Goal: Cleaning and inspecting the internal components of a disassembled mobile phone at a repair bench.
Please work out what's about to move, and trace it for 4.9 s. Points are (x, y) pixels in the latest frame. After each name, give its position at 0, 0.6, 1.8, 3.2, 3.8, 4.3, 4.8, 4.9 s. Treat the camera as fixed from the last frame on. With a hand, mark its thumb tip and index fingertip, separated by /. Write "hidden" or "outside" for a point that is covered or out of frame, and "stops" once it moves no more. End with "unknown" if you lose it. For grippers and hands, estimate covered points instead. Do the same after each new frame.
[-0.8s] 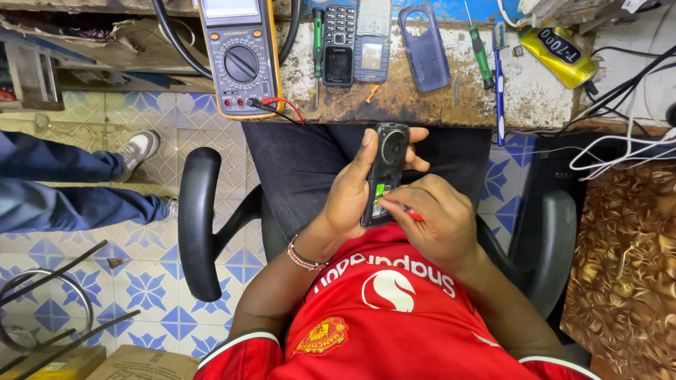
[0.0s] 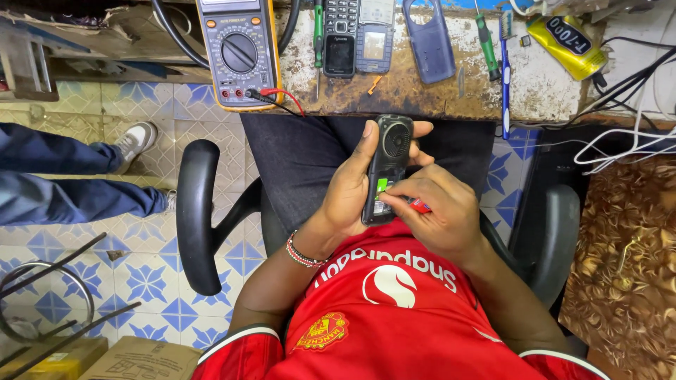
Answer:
black disassembled mobile phone: (388, 170) (386, 170) (392, 171) (374, 152) (424, 158) (438, 171) stops
left hand: (371, 126)/(426, 130) (361, 125)/(421, 124) (372, 124)/(435, 128) (371, 124)/(374, 99) (426, 183)/(439, 143) (439, 199)/(457, 174) (434, 204)/(450, 183) (434, 204)/(451, 183)
right hand: (385, 193)/(388, 187) (386, 192)/(387, 188) (424, 198)/(436, 174) (377, 202)/(380, 154) (423, 186)/(410, 169) (439, 202)/(426, 200) (439, 203)/(426, 206) (440, 205)/(427, 207)

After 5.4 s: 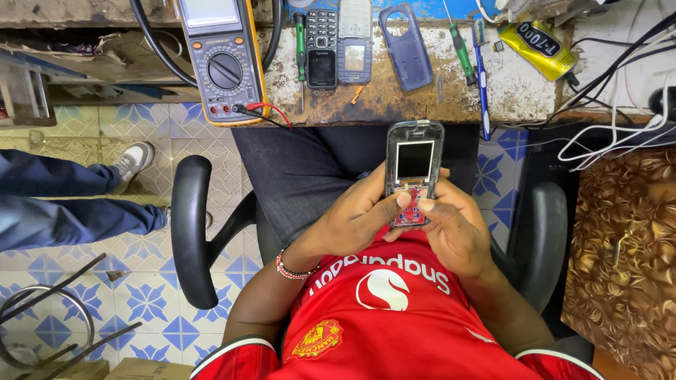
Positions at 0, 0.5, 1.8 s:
black disassembled mobile phone: (413, 173) (413, 174) (406, 155)
left hand: (409, 200)/(427, 180) (408, 198)/(428, 181) (406, 166)/(427, 161)
right hand: (419, 199)/(404, 198) (416, 204)/(405, 204) (404, 193)/(400, 173)

